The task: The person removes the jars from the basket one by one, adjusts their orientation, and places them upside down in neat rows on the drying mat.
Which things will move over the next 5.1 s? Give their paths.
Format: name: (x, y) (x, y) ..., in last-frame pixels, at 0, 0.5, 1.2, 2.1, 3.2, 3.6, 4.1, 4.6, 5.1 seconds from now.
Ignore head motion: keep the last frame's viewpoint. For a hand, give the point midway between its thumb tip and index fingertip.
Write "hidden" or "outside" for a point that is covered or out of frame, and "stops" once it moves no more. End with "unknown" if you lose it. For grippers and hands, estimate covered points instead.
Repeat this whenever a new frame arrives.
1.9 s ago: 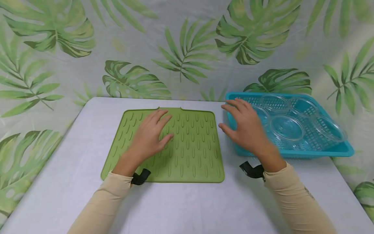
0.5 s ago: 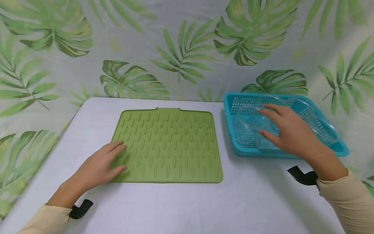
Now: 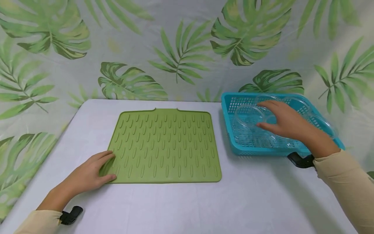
clear plastic jar: (247, 123) (247, 123) (247, 122) (245, 119) (254, 104) (251, 103) (244, 95) (226, 94) (191, 104)
right hand: (259, 116) (251, 116) (248, 117) (247, 113) (264, 94) (260, 92) (250, 85) (229, 85) (191, 95)

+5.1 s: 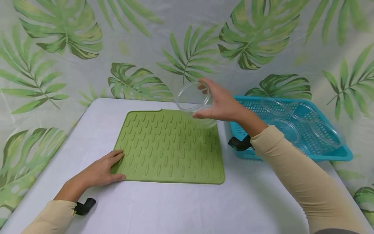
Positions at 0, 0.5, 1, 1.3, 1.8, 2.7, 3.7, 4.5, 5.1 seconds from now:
clear plastic jar: (198, 105) (186, 113) (184, 117) (184, 121) (176, 124) (175, 129) (175, 132) (174, 134) (172, 135)
left hand: (130, 164) (129, 164) (130, 164) (129, 158) (142, 130) (170, 126) (171, 129) (169, 130) (165, 132)
right hand: (198, 96) (186, 106) (182, 109) (181, 113) (174, 121) (171, 131) (172, 134) (175, 136) (175, 137)

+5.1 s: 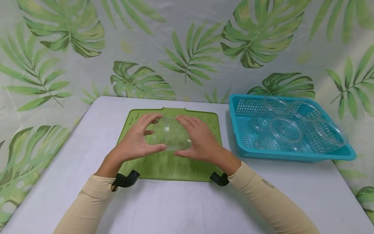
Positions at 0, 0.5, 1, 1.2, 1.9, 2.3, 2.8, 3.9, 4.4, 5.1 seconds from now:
clear plastic jar: (174, 134) (173, 133) (171, 131) (170, 128) (168, 124) (170, 124) (177, 122) (183, 114) (177, 113) (159, 110)
left hand: (167, 130) (161, 129) (155, 126) (155, 125) (155, 123) (147, 127) (132, 157) (129, 165) stops
right hand: (178, 135) (180, 133) (187, 125) (190, 122) (190, 118) (191, 116) (192, 115) (191, 104) (186, 103) (164, 101)

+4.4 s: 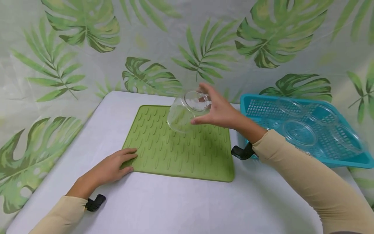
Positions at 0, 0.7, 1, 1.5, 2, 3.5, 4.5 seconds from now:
clear plastic jar: (188, 111) (171, 107) (161, 106) (157, 104) (156, 105) (151, 108) (152, 109)
right hand: (197, 102) (176, 98) (166, 98) (162, 94) (161, 95) (158, 99) (160, 101)

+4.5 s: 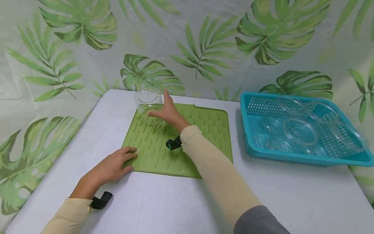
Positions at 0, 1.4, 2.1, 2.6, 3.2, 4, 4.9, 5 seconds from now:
right hand: (159, 99) (262, 119) (304, 127) (303, 126) (303, 131) (301, 133) (303, 130) (303, 130)

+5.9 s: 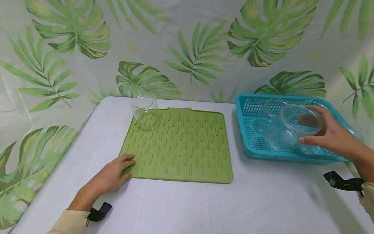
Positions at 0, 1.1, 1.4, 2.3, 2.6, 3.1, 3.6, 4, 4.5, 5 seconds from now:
clear plastic jar: (295, 127) (273, 111) (260, 106) (218, 107) (206, 113) (193, 120) (184, 127) (183, 132) (186, 135) (189, 136)
right hand: (303, 121) (281, 102) (268, 96) (224, 98) (211, 104) (197, 112) (187, 119) (185, 127) (184, 134) (185, 137)

